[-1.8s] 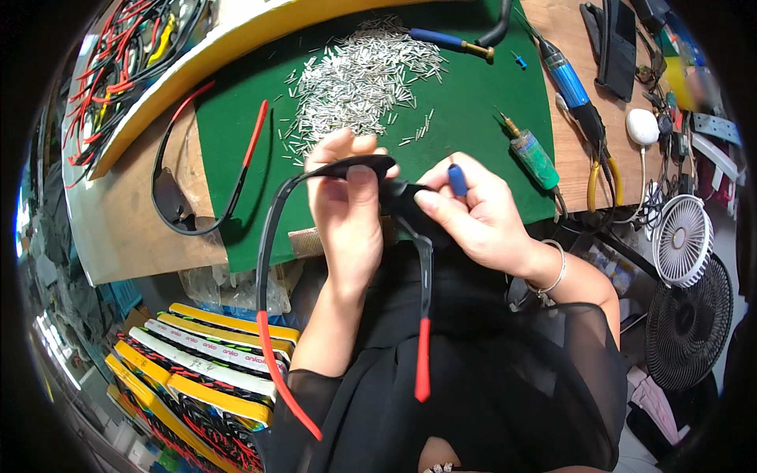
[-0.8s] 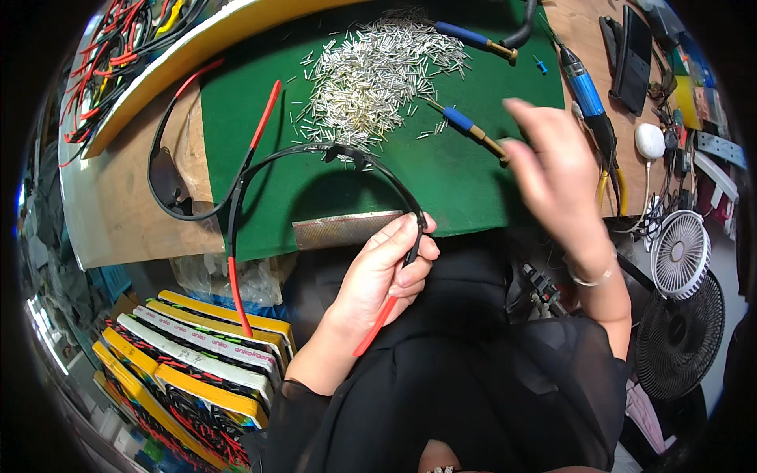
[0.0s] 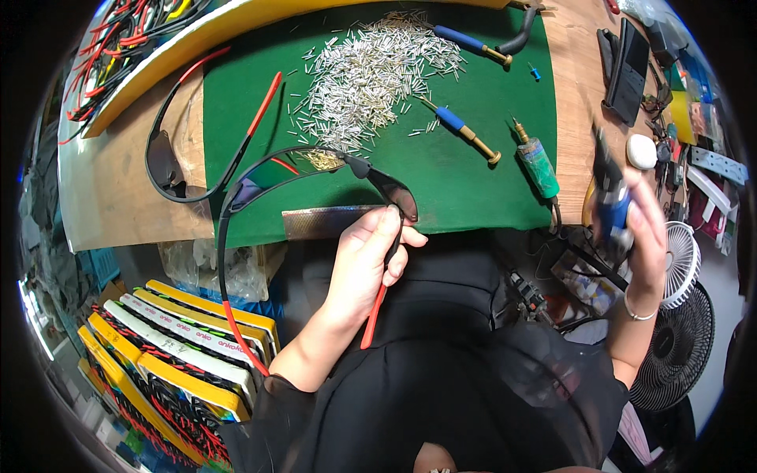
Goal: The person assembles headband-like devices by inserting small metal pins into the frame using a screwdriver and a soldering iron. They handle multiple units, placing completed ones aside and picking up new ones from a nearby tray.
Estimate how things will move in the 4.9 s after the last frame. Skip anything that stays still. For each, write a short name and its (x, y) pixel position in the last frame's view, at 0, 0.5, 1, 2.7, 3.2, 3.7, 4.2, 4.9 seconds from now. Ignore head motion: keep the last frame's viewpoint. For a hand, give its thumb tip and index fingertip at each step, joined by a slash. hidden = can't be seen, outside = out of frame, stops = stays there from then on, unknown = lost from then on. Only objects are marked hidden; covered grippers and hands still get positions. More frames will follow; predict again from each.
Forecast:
black sunglasses with mirrored lens: (339, 161) (345, 161) (346, 160) (364, 203) (376, 256) (367, 207) (290, 244) (269, 217)
black temple arm with red tip: (383, 287) (382, 283) (384, 281) (383, 309) (367, 339) (380, 325) (388, 289) (422, 260)
blue and black electric screwdriver: (612, 199) (488, 251) (485, 235) (500, 241) (534, 262) (587, 115) (590, 124) (590, 124)
left hand: (388, 208)/(409, 219) (384, 203)/(402, 220) (383, 200)/(403, 215) (390, 206)/(408, 222) (381, 237)/(402, 266) (414, 253)/(424, 268) (365, 222)/(390, 225) (292, 206)/(289, 199)
right hand: (630, 210)/(603, 176) (486, 271)/(488, 229) (485, 256)/(486, 211) (488, 260)/(502, 213) (527, 272)/(535, 227) (581, 120)/(599, 106) (394, 305)/(394, 289) (433, 269)/(426, 270)

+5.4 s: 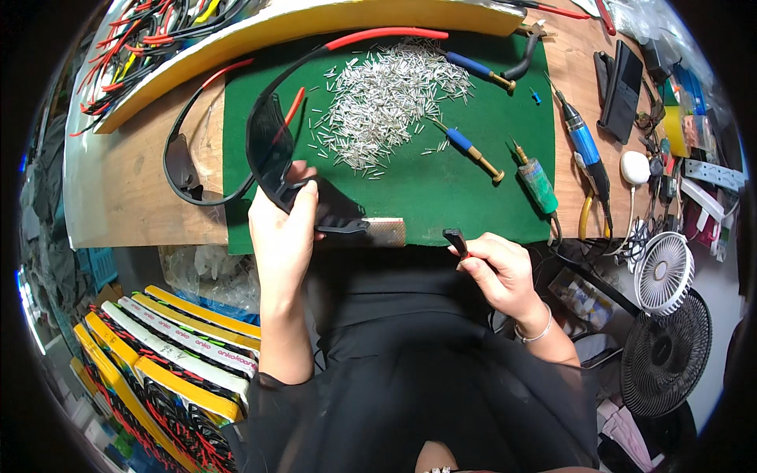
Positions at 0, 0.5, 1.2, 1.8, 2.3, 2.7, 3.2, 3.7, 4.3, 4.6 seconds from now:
black sunglasses with mirrored lens: (284, 183) (296, 189) (299, 194) (299, 194) (299, 194) (299, 194) (299, 194) (299, 194) (299, 194) (292, 197)
black temple arm with red tip: (461, 248) (467, 261) (444, 282) (439, 301) (433, 303) (435, 299) (437, 305) (433, 302) (440, 279) (452, 247)
left hand: (308, 185)/(299, 168) (317, 176)/(274, 156) (436, 263)/(438, 228) (431, 253)/(454, 245) (419, 242)/(453, 247) (421, 240)/(453, 240) (443, 268)/(449, 238) (435, 271)/(438, 243) (372, 268)/(355, 240) (327, 202)/(296, 183)
right hand: (459, 263)/(456, 252) (484, 276)/(459, 299) (454, 294)/(430, 308) (428, 333)/(425, 320) (422, 335)/(433, 326) (424, 329)/(431, 327) (432, 326)/(422, 331) (430, 335)/(435, 339) (424, 298)/(422, 290) (439, 252)/(441, 220)

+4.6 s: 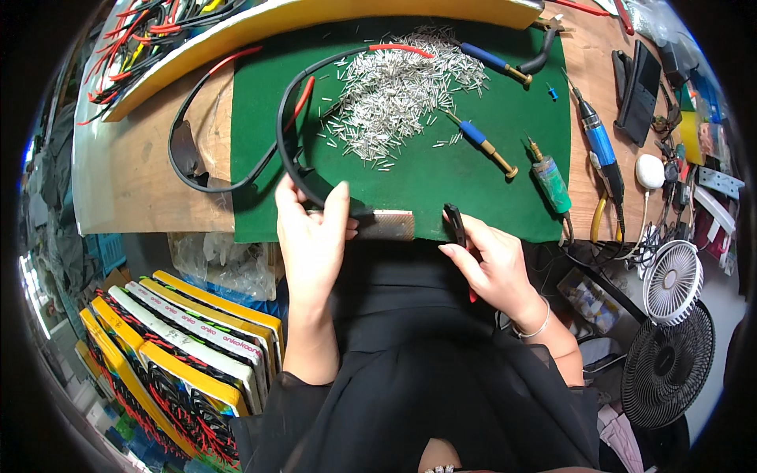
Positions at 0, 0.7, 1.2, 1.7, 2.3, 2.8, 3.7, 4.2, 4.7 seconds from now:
black sunglasses with mirrored lens: (302, 184) (324, 195) (307, 217) (327, 219) (342, 223) (358, 235) (352, 192) (353, 211) (385, 232)
black temple arm with red tip: (462, 242) (464, 242) (466, 253) (442, 294) (446, 296) (447, 293) (434, 299) (426, 303) (404, 319)
left hand: (338, 191)/(306, 171) (381, 253)/(378, 197) (389, 252)/(379, 210) (395, 231)/(396, 228) (399, 232)/(398, 228) (404, 237)/(402, 231) (394, 233)/(402, 227) (406, 242)/(409, 233) (419, 251)/(427, 246)
right hand: (449, 247)/(453, 214) (452, 237)/(457, 208) (454, 254)/(451, 233) (428, 290)/(419, 274) (428, 285)/(414, 276) (430, 283)/(412, 279) (416, 282)/(402, 278) (411, 280)/(404, 278) (424, 235)/(416, 216)

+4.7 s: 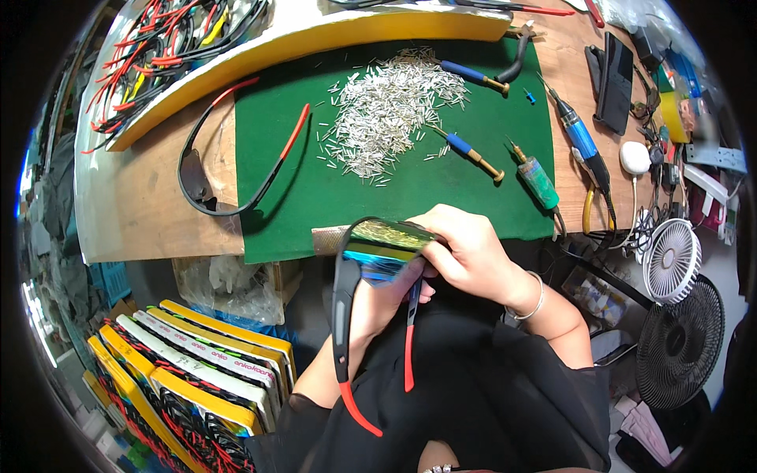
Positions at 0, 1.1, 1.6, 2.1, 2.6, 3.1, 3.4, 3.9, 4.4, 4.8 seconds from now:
black sunglasses with mirrored lens: (384, 245) (425, 241) (396, 274) (390, 296) (327, 257) (332, 251) (328, 254) (338, 266) (339, 267) (325, 255)
black temple arm with red tip: (410, 325) (410, 334) (406, 339) (390, 323) (373, 305) stops
blue and brass hand screwdriver: (470, 153) (470, 153) (470, 153) (466, 149) (436, 147) (465, 171) (464, 163) (463, 173) (459, 167) hidden
left hand: (418, 260)/(426, 256) (425, 273)/(433, 261) (413, 263)/(426, 285) (370, 270)/(393, 260) (378, 243)/(394, 250) (387, 239)/(405, 246) stops
right hand: (421, 243)/(412, 226) (443, 230)/(425, 216) (429, 251)/(414, 233) (458, 171)/(461, 130) (425, 152)/(422, 135) (458, 174)/(453, 149) (461, 169)/(452, 147) (464, 182)/(449, 153) (458, 173)/(446, 144) (455, 172)/(438, 142)

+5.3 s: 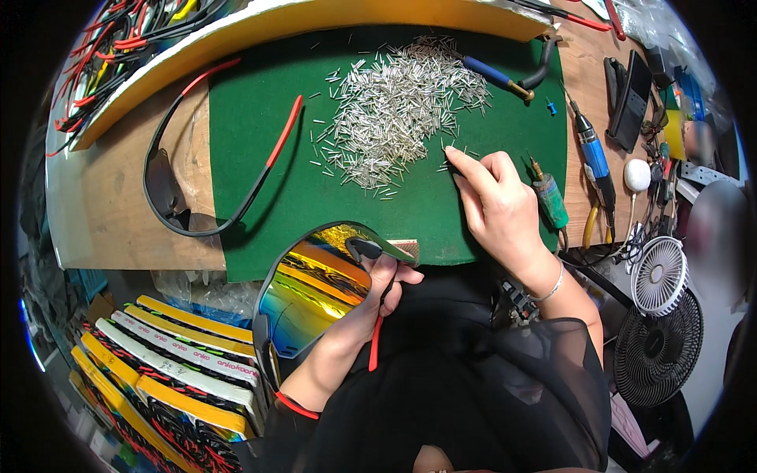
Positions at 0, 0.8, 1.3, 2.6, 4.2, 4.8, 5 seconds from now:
black sunglasses with mirrored lens: (319, 272) (308, 247) (319, 235) (321, 244) (323, 258) (330, 270) (335, 277)
blue and brass hand screwdriver: hidden hidden (453, 272) (439, 260) (449, 264) (449, 265) (437, 264)
small silver metal pin: (444, 147) (434, 252) (404, 255) hidden hidden hidden hidden
left hand: (388, 253)/(406, 254) (384, 249)/(407, 251) (380, 246)/(407, 248) (378, 244)/(400, 253) (377, 246)/(399, 238) stops
right hand: (461, 182)/(454, 156) (486, 272)/(451, 249) (454, 279)/(425, 258) (441, 264)/(447, 255) (455, 272)/(451, 259) (446, 272)/(443, 259) (438, 264)/(446, 274)

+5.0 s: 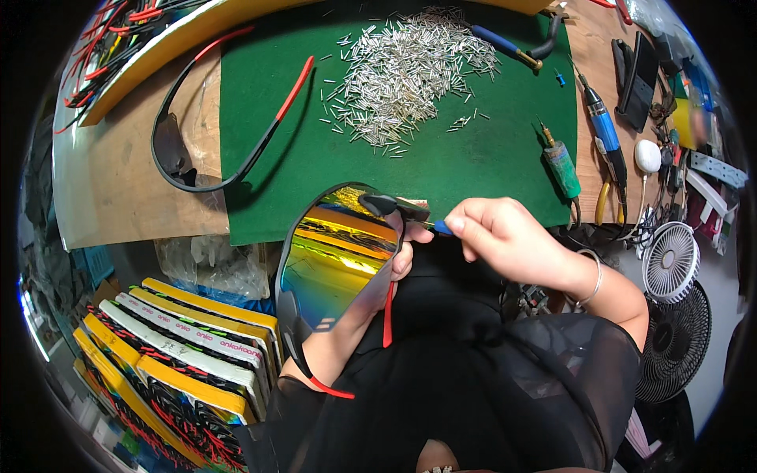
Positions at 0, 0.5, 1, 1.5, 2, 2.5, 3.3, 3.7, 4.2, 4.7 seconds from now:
black sunglasses with mirrored lens: (343, 239) (346, 243) (355, 251) (350, 248) (354, 249) (347, 248) (350, 176) (343, 199) (359, 224) (366, 226)
black temple arm with red tip: (390, 290) (391, 290) (394, 300) (394, 295) (391, 298) (387, 299) (397, 276) (395, 274) (398, 281) (400, 283)
blue and brass hand screwdriver: (450, 228) (462, 231) (458, 228) (457, 223) (446, 225) (443, 225) (457, 218) stops
right hand: (451, 226)/(458, 240) (448, 245)/(453, 215) (455, 234)/(462, 218) (448, 235)/(460, 217) (449, 233)/(460, 224) (444, 220)/(465, 234) (458, 226)/(464, 211) (449, 230)/(459, 218) (445, 222)/(458, 215) (444, 222)/(461, 215)

